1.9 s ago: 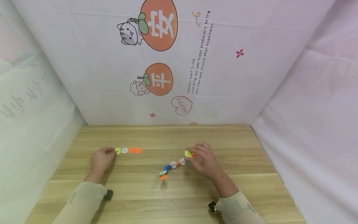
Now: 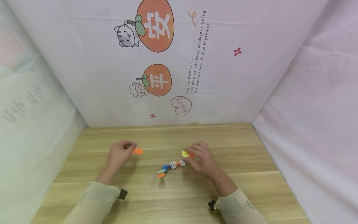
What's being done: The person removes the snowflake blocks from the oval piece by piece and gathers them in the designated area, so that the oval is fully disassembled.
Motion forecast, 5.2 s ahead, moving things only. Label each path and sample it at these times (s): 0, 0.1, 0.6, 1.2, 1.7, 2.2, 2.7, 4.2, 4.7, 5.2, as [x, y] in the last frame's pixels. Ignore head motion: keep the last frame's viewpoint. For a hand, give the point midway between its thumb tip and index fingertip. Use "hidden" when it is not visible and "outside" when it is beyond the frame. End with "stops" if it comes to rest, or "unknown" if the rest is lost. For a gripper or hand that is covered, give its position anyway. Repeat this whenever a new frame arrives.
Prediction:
yellow snowflake block: [185, 154] [185, 154] [184, 155] [182, 157] [179, 159] [179, 160] [177, 158] [155, 153] [145, 155] [141, 156]
orange snowflake block: [191, 156] [191, 156] [190, 157] [188, 158] [186, 160] [186, 160] [184, 158] [187, 156] stops
left hand: [139, 144] [144, 145] [159, 149] [175, 156] [180, 160] [181, 162] [178, 159] [156, 153] [147, 154] [142, 156]
right hand: [186, 155] [186, 156] [185, 157] [183, 158] [180, 161] [181, 162] [186, 160] [190, 158] stops

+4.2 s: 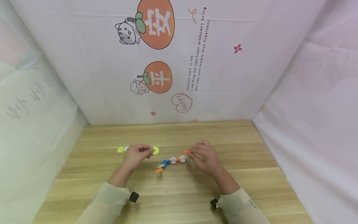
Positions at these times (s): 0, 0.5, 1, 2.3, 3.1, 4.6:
yellow snowflake block: [156, 150] [146, 151] [142, 153] stops
left hand: [157, 150] [148, 151] [143, 153] [138, 157] [157, 148] [183, 154]

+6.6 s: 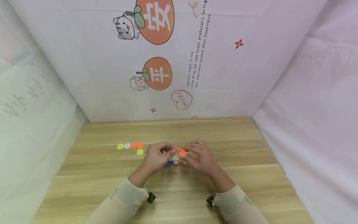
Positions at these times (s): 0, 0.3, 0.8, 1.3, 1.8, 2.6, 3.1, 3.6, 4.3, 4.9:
orange snowflake block: [178, 149] [164, 140] [157, 141] [149, 142] [146, 143] [139, 146] [136, 149] [133, 151] stops
orange snowflake block: [183, 152] [191, 151] stops
left hand: [179, 152] [167, 142] [157, 143] [151, 144] [147, 144] [140, 148] [136, 150] stops
right hand: [184, 155] [192, 153] stops

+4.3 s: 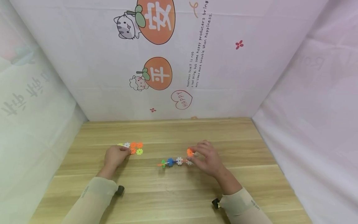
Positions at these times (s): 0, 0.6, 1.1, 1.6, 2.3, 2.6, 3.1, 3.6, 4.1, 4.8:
orange snowflake block: [190, 152] [189, 153] [189, 153] [186, 153] [183, 153] [182, 153] [180, 154] [179, 154] [178, 153] [168, 149]
white snowflake block: [194, 153] [193, 153] [192, 154] [190, 154] [188, 154] [187, 154] stops
left hand: [133, 152] [134, 151] [139, 148] [151, 146] [170, 151] [175, 153] [181, 155] [180, 157] [179, 155] [170, 151]
right hand: [191, 155] [191, 155] [190, 155] [187, 155] [184, 156] [183, 156] [181, 157] [184, 156] [187, 157] [189, 155]

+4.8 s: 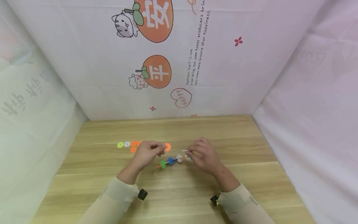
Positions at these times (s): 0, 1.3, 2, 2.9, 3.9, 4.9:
orange snowflake block: [167, 147] [149, 148] [140, 147] [130, 149] [126, 149] [127, 149]
left hand: [170, 149] [152, 148] [141, 147] [130, 149] [127, 149] [127, 150]

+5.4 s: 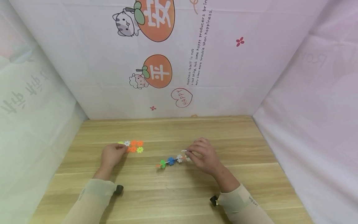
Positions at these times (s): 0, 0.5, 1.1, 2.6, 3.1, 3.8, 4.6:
white snowflake block: [184, 151] [183, 150] [182, 149] [176, 151] [176, 151] [174, 151] [154, 144]
left hand: [130, 148] [143, 144] [160, 147] [178, 152] [177, 152] [176, 153] [155, 145]
right hand: [189, 152] [188, 151] [187, 151] [181, 155] [181, 156] [180, 156] [183, 154]

